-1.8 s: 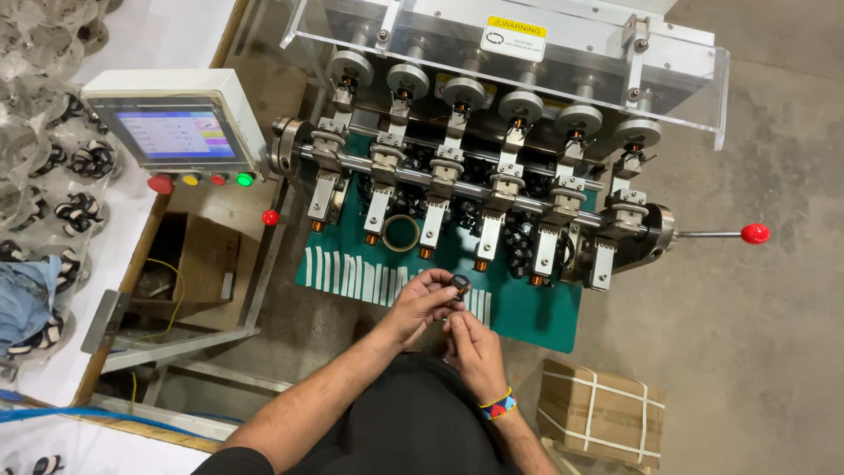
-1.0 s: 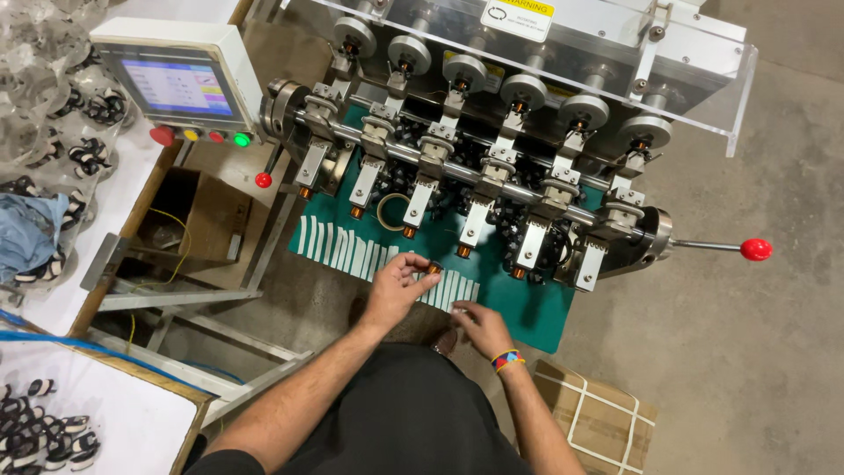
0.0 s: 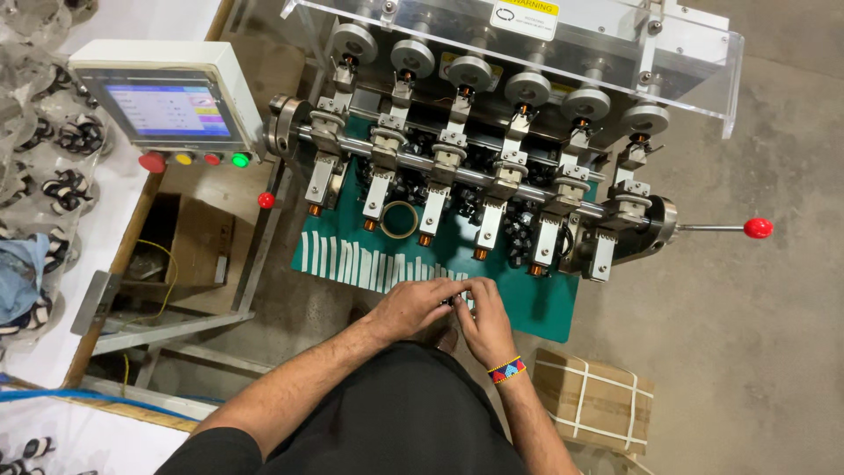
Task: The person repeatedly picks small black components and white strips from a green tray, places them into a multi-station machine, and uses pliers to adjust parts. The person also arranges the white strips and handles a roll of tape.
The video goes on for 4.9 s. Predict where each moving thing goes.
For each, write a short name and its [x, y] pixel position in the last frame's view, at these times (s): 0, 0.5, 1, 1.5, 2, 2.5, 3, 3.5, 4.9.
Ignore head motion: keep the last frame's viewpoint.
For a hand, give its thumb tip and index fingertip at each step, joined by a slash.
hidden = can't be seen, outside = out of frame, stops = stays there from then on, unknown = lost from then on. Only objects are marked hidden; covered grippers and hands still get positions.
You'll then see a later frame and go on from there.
small black bobbin with copper winding: [460, 298] [449, 288] [438, 288] [461, 292] [517, 298] [530, 282] stops
small black bobbin with copper winding: [538, 270] [538, 270] [538, 270] [538, 270] [538, 270] [538, 270] [493, 273] [451, 275] [438, 290]
white tape strip: [468, 292] [456, 294] [450, 291] hidden hidden hidden hidden hidden hidden
left hand: [449, 311]/[462, 287] [444, 294]/[452, 281] [432, 301]/[450, 259] [459, 304]/[464, 260] [517, 260]/[513, 241] [508, 284]/[514, 273] [476, 307]/[487, 289] [451, 287]/[454, 266] [441, 302]/[431, 274]
right hand: [458, 299]/[461, 284] [466, 311]/[466, 308] [465, 288]/[467, 279] [472, 295]/[471, 284] [509, 295]/[513, 291] [532, 288]/[532, 279] [500, 274]/[491, 296] [472, 285]/[451, 310] [475, 265]/[477, 254]

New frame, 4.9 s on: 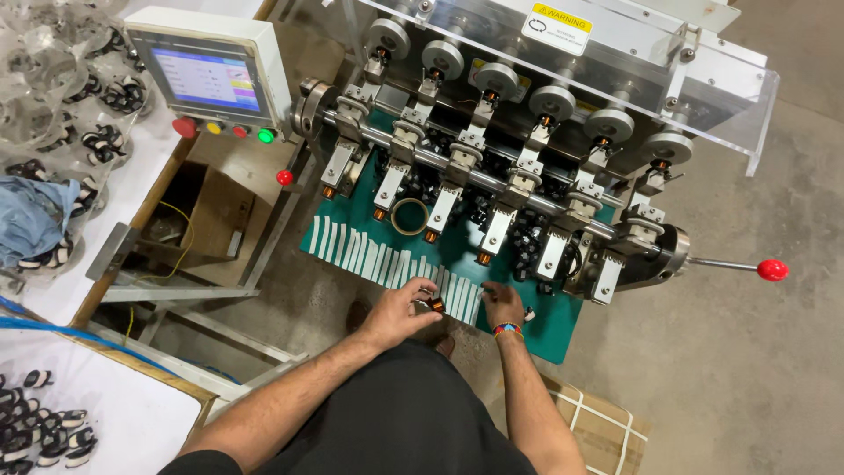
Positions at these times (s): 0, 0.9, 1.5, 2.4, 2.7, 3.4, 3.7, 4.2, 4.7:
small black bobbin with copper winding: [435, 305] [458, 290] [441, 299] [453, 335] [512, 317] [519, 313] stops
small black bobbin with copper winding: [484, 259] [484, 259] [484, 259] [484, 259] [483, 258] [482, 257] [455, 287] [431, 261] [445, 267]
white tape strip: [476, 307] [460, 308] [444, 307] hidden hidden hidden hidden hidden hidden
left hand: [437, 317]/[432, 288] [455, 305]/[463, 281] [430, 304]/[446, 298] [442, 335]/[453, 318] [493, 249]/[491, 233] [458, 295]/[466, 291] [439, 308]/[454, 294] [442, 282]/[450, 252] [445, 282]/[450, 264]
right hand: [477, 287]/[482, 277] [456, 328]/[457, 321] [455, 305]/[453, 300] [448, 342]/[456, 330] [504, 314]/[512, 307] [489, 258]/[475, 258] [476, 285]/[461, 305] [445, 309]/[446, 313] [453, 304]/[441, 314]

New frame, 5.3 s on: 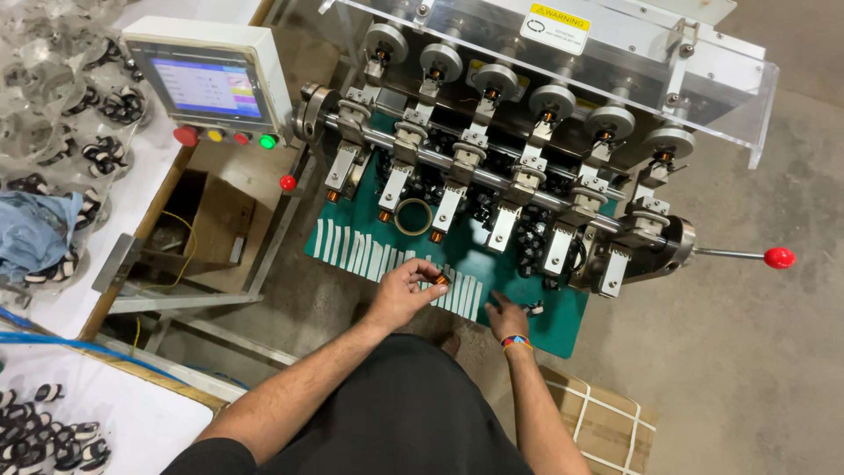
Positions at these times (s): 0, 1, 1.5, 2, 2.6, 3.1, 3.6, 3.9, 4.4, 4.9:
small black bobbin with copper winding: [440, 280] [454, 289] [440, 282] [434, 290] [452, 303] [511, 308] stops
small black bobbin with copper winding: [437, 236] [437, 236] [437, 236] [437, 236] [437, 236] [437, 236] [437, 236] [435, 240] [417, 300] [425, 283]
white tape strip: [476, 301] [457, 295] [446, 291] [441, 294] hidden hidden hidden hidden hidden hidden
left hand: [442, 291]/[438, 277] [449, 303]/[459, 279] [441, 290]/[447, 276] [434, 303]/[450, 267] [450, 317]/[459, 274] [444, 203]/[433, 183] [450, 264]/[458, 257] [418, 287]/[424, 284] [416, 311]/[432, 295] [430, 298]/[442, 275]
right hand: [480, 298]/[488, 283] [459, 294]/[464, 278] [459, 314]/[459, 311] [464, 292]/[462, 283] [456, 316]/[458, 300] [505, 305]/[513, 298] [462, 308]/[462, 292] [442, 237]/[426, 240] [440, 293]/[432, 322] [443, 302]/[445, 299]

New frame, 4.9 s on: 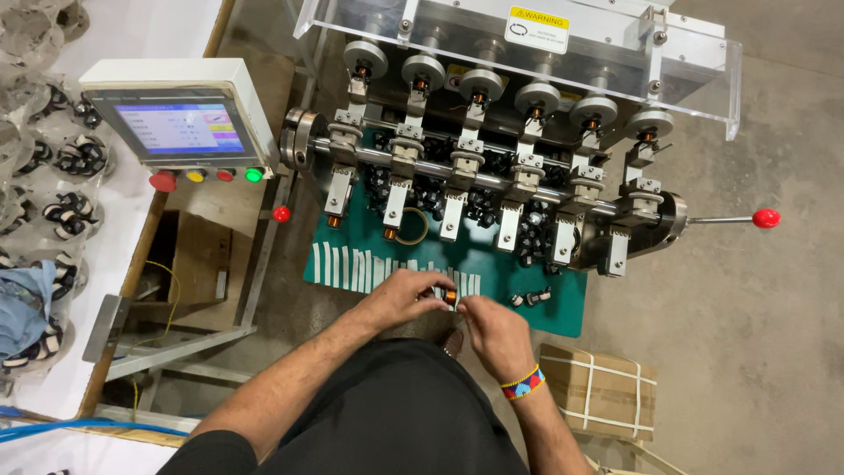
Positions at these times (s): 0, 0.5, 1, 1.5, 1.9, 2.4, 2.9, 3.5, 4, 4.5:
small black bobbin with copper winding: [448, 296] [472, 278] [443, 297] [446, 300] [465, 302] [456, 288] [455, 297] [471, 310] [499, 312] [506, 305]
white tape strip: [477, 285] [477, 285] [477, 285] [464, 307] [464, 300] [464, 291] [453, 296] hidden hidden hidden
left hand: [448, 306]/[455, 282] [463, 286]/[459, 272] [442, 309]/[435, 292] [448, 311]/[444, 288] [461, 315]/[471, 287] [450, 293]/[455, 281] [448, 296]/[458, 274] [467, 321]/[469, 273] [390, 230]/[379, 219] [406, 274]/[409, 269]
right hand: [463, 309]/[464, 305] [454, 311]/[446, 326] [475, 288]/[480, 269] [463, 313]/[466, 308] [468, 301]/[472, 285] [474, 304]/[475, 302] [469, 292]/[474, 276] [479, 306]/[479, 297] [494, 309]/[498, 303] [426, 277]/[426, 264]

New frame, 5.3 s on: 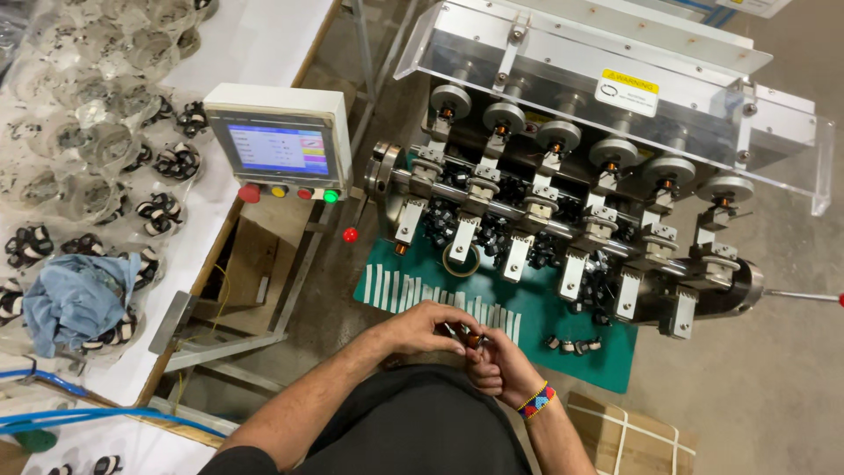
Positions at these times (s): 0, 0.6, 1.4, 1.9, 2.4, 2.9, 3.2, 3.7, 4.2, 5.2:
small black bobbin with copper winding: [472, 339] [505, 320] [505, 322] [485, 336] [498, 333] [503, 327] [510, 328] [517, 340] [525, 361] [566, 337]
white tape strip: [516, 329] [516, 329] [516, 329] [516, 329] [503, 344] [498, 350] [506, 334] [513, 333] hidden hidden
left hand: [461, 348]/[478, 330] [494, 334]/[499, 308] [500, 329]/[491, 315] [483, 346]/[471, 321] [490, 346]/[497, 314] [495, 342]/[502, 321] [497, 333]/[502, 320] [502, 339]/[512, 332] [511, 370]/[527, 321] [406, 228]/[390, 211]
right hand: [482, 326]/[479, 359] [508, 358]/[507, 353] [490, 359]/[480, 364] [513, 314]/[512, 308] [498, 351]/[501, 335] [501, 358]/[498, 358] [519, 352]/[519, 349] [521, 335]/[523, 327] [523, 348]/[524, 345] [559, 343]/[572, 343]

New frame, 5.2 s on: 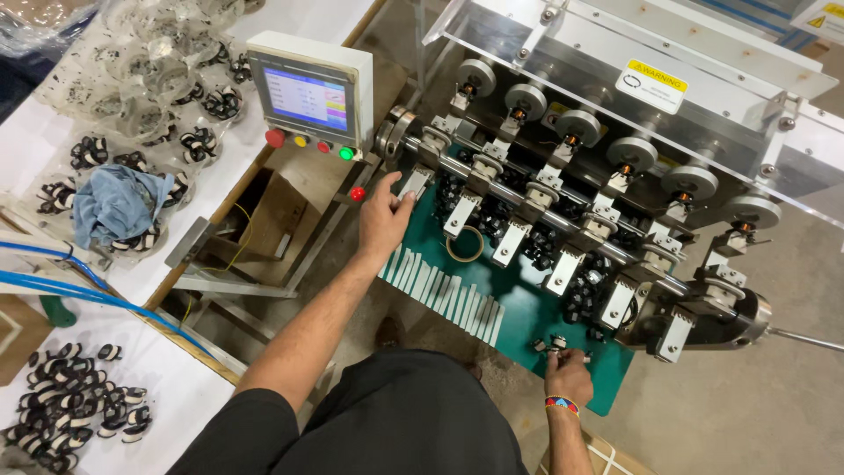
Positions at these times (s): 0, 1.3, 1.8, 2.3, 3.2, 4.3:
small black bobbin with copper winding: hidden [426, 291] [470, 282] [498, 302] [466, 327] [490, 328]
left hand: [412, 195]/[400, 177] [420, 302]/[433, 287] [471, 296]/[476, 279] [490, 313]/[493, 295] [463, 341]/[460, 313] [482, 333]/[492, 322]
right hand: [551, 350]/[565, 353] [447, 288]/[436, 314] [469, 327]/[467, 329] [495, 335]/[483, 346] [498, 307]/[500, 303] [500, 349]/[502, 347]

